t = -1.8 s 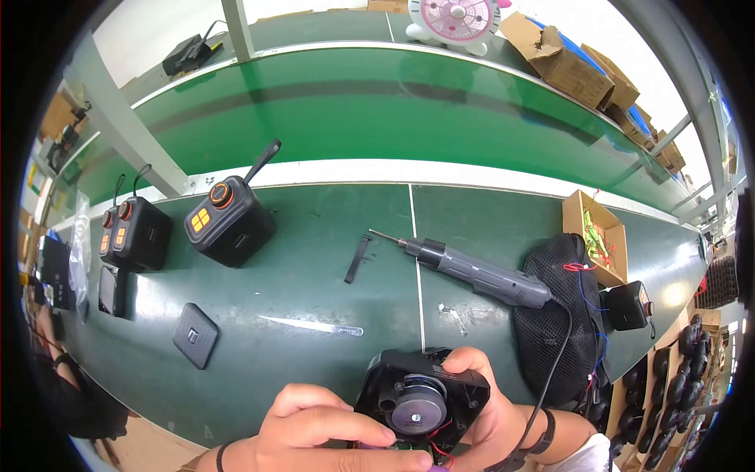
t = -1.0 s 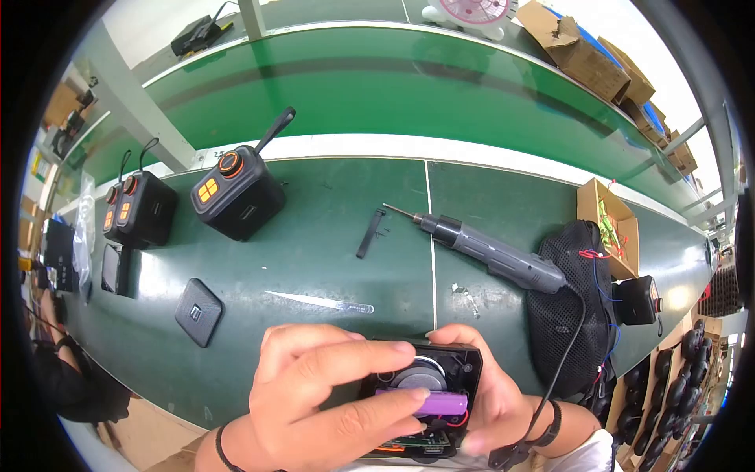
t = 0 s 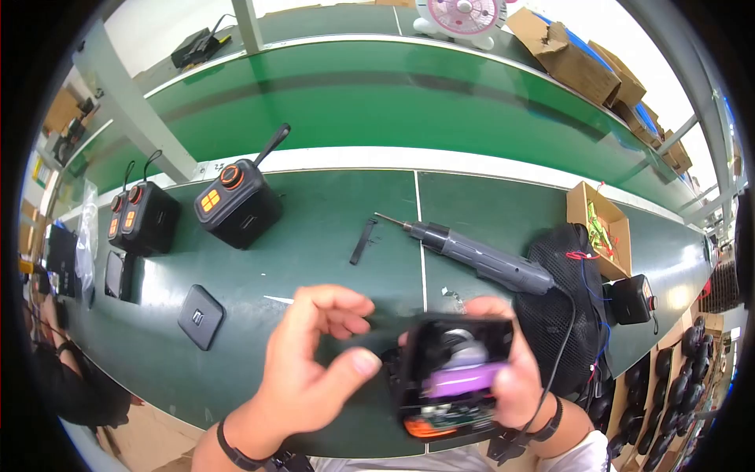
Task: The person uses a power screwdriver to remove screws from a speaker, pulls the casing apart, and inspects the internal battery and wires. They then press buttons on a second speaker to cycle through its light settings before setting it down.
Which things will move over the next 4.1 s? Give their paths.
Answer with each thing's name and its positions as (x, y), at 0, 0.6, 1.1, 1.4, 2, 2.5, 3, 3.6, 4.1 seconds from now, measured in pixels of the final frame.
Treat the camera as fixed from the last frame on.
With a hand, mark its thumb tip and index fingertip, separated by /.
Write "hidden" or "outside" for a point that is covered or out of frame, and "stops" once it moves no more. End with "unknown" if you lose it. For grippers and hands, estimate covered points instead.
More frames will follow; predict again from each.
open black speaker body with driver and circuit board: (455, 375) (529, 290) (533, 306) (519, 298) (478, 319) (461, 323) (442, 370) (468, 354) (452, 369)
black speaker back cover: (392, 375) (392, 375) (435, 396) (428, 393) (428, 393) (428, 393) (428, 393) (428, 393) hidden
purple cylindrical battery: (464, 379) (541, 282) (550, 305) (529, 294) (480, 318) (460, 317) (441, 370) (462, 351) (444, 379)
left hand: (378, 362)/(352, 299) (375, 369)/(378, 335) (420, 441)/(440, 357) (387, 343)/(373, 282) (376, 361)/(371, 361) (406, 406)/(401, 376) (427, 441)/(439, 403) (435, 454)/(452, 429) (430, 415)/(434, 378)
right hand: (487, 378)/(462, 302) (573, 275)/(522, 242) (583, 291)/(534, 245) (569, 280)/(523, 245) (509, 310)/(492, 263) (499, 320)/(480, 264) (470, 370)/(443, 304) (507, 352)/(472, 282) (509, 361)/(444, 303)

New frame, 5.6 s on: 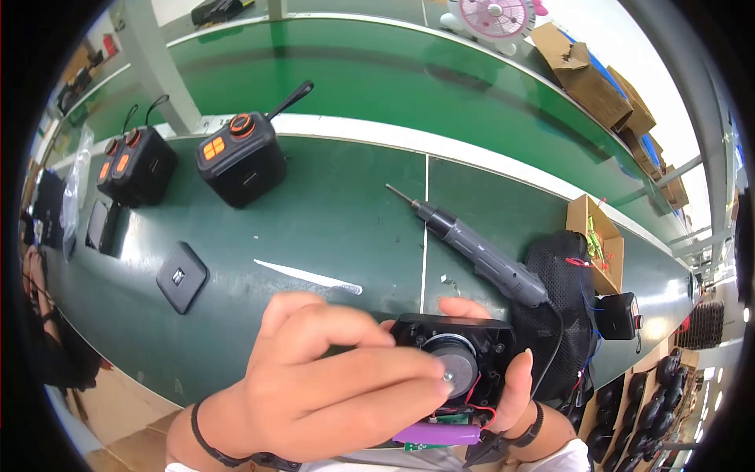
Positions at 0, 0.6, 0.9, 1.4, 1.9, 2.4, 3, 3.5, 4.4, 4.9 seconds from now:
open black speaker body with driver and circuit board: (453, 371) (463, 350) (468, 343) (470, 343) (478, 368) (474, 357) (471, 358) (486, 352) (509, 346) (505, 362)
purple cylindrical battery: (438, 434) (437, 440) (437, 440) (439, 439) (440, 438) (458, 424) (466, 425) (435, 376) (467, 379) hidden
left hand: (413, 400)/(422, 392) (421, 385)/(439, 376) (433, 373)/(445, 368) (427, 373)/(439, 369) (431, 408)/(442, 403) (448, 410)/(453, 397) (444, 409)/(451, 404) (457, 413)/(478, 406) (506, 411)/(509, 394) (460, 392)/(462, 384)
right hand: (539, 357)/(430, 299) (513, 380)/(432, 300) (510, 384)/(451, 285) (502, 385)/(450, 287) (529, 373)/(442, 295) (548, 367)/(458, 284) (548, 360)/(458, 290) (557, 360)/(486, 286) (571, 371)/(520, 282) (555, 421)/(535, 301)

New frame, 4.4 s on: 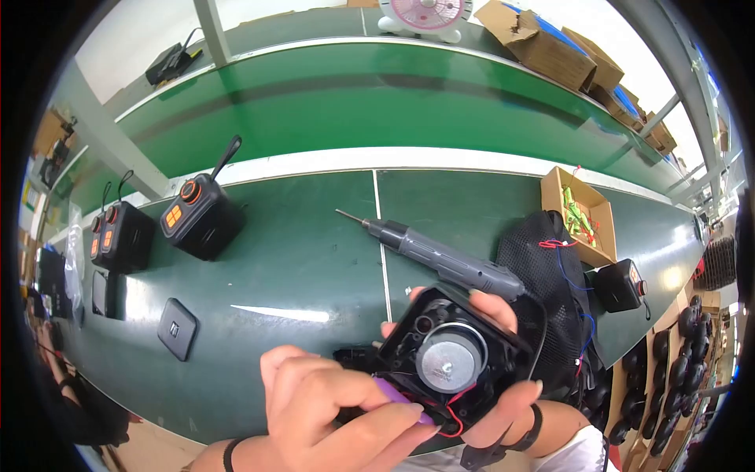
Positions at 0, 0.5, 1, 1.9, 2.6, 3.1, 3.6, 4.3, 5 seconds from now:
open black speaker body with driver and circuit board: (455, 360) (448, 378) (446, 390) (415, 376) (410, 382) (429, 360) (445, 341) (414, 367) (412, 368)
purple cylindrical battery: (401, 400) hidden hidden hidden (409, 441) (423, 412) (435, 385) (420, 429) (422, 434)
left hand: (456, 428)/(441, 416) (407, 410)/(400, 404) (402, 414)/(397, 412) (404, 434)/(392, 432) (366, 405)/(351, 407) unknown
right hand: (528, 382)/(466, 288) (509, 438)/(488, 305) outside/(521, 347) (481, 400)/(415, 307) (488, 329)/(381, 323) unknown

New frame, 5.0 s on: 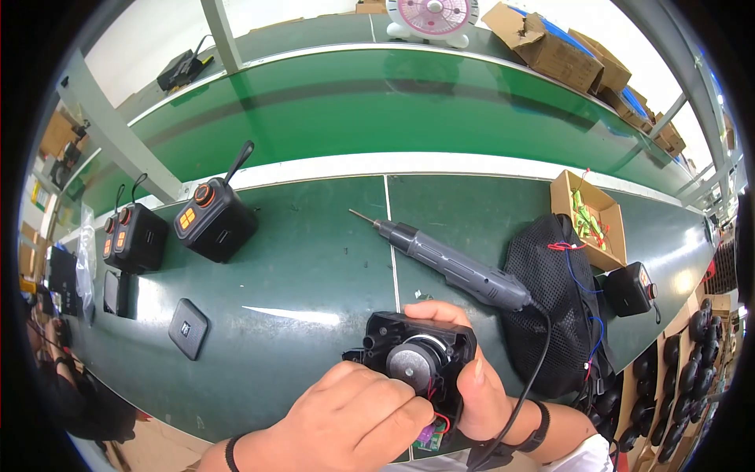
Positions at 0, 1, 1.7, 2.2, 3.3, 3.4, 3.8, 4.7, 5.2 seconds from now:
open black speaker body with driver and circuit board: (419, 368) (445, 376) (460, 348) hidden (446, 390) (444, 388) (437, 402) (423, 405) (419, 394)
purple cylindrical battery: (426, 434) (439, 427) (448, 391) hidden (420, 443) (417, 440) (418, 458) (425, 457) (426, 447)
left hand: (403, 411)/(420, 412) (310, 288)/(296, 276) (336, 162)/(330, 163) (357, 177)/(348, 169) (410, 410)/(437, 374) (410, 399)/(428, 374) (406, 413)/(398, 408) (401, 419)/(382, 376) (406, 444)/(386, 364)
right hand: (486, 369)/(409, 305) (523, 307)/(414, 300) (532, 284)/(444, 276) unknown

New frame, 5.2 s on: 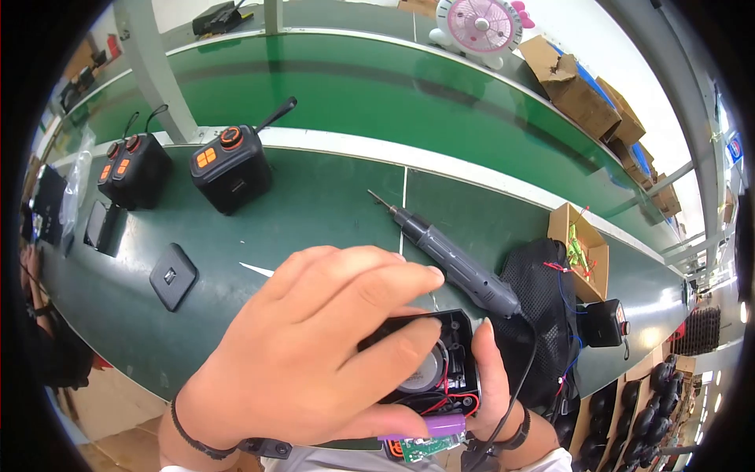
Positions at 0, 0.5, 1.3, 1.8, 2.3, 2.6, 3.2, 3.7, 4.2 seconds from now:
open black speaker body with driver and circuit board: (431, 372) (441, 376) (319, 384) (362, 350) (388, 343) (436, 301) (480, 277) (514, 262) (541, 231)
purple cylindrical battery: (432, 426) (415, 444) (326, 381) (278, 336) (392, 335) (457, 296) (502, 273) (533, 256) (553, 217)
left hand: (413, 421)/(416, 333) (410, 456)/(466, 381) (298, 394)/(267, 282) (279, 366)/(284, 334) outside/(334, 317) unknown
right hand: (489, 312)/(393, 316) (502, 333)/(412, 311) (349, 329)/(291, 336) (404, 301)/(325, 311) (428, 308)/(369, 308) (506, 269)/(413, 250) (538, 257)/(457, 224) (577, 252)/(503, 210) (584, 218)/(544, 197)

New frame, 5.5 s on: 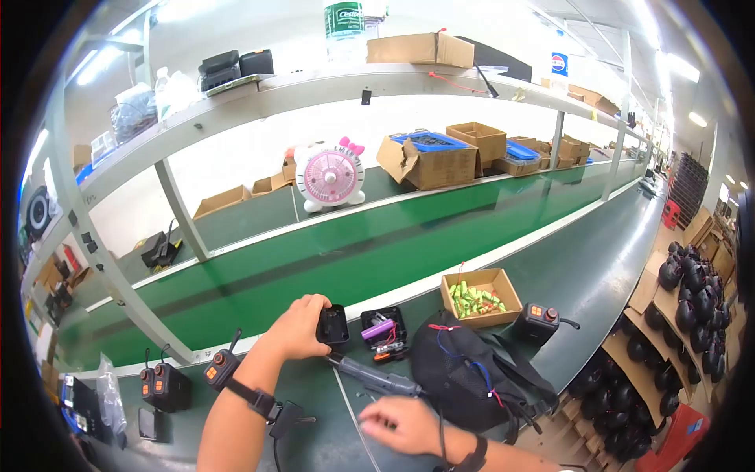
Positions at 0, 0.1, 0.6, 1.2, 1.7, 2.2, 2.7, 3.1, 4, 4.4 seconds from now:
black speaker back cover: (333, 324) (348, 328) stops
black speaker with orange buttons and strap: (222, 369) (222, 369) (222, 369) (282, 398) (350, 439) (348, 436) (348, 434) (348, 432) (332, 427) (332, 432)
left hand: (330, 351)/(328, 310) (342, 351)/(343, 307) (346, 346)/(327, 298) (295, 418)/(258, 373) (364, 454)/(329, 433) (363, 449)/(336, 428) (364, 450)/(332, 432) (361, 451)/(330, 433) (321, 450)/(298, 409) (332, 443)/(329, 412)
right hand: (366, 426)/(366, 416) (364, 451)/(364, 441) (367, 448)/(367, 435) (322, 443)/(323, 393) (354, 465)/(340, 414) (350, 457)/(340, 413) (347, 454)/(340, 413) (346, 454)/(342, 411) outside/(351, 413) (332, 457)/(333, 403)

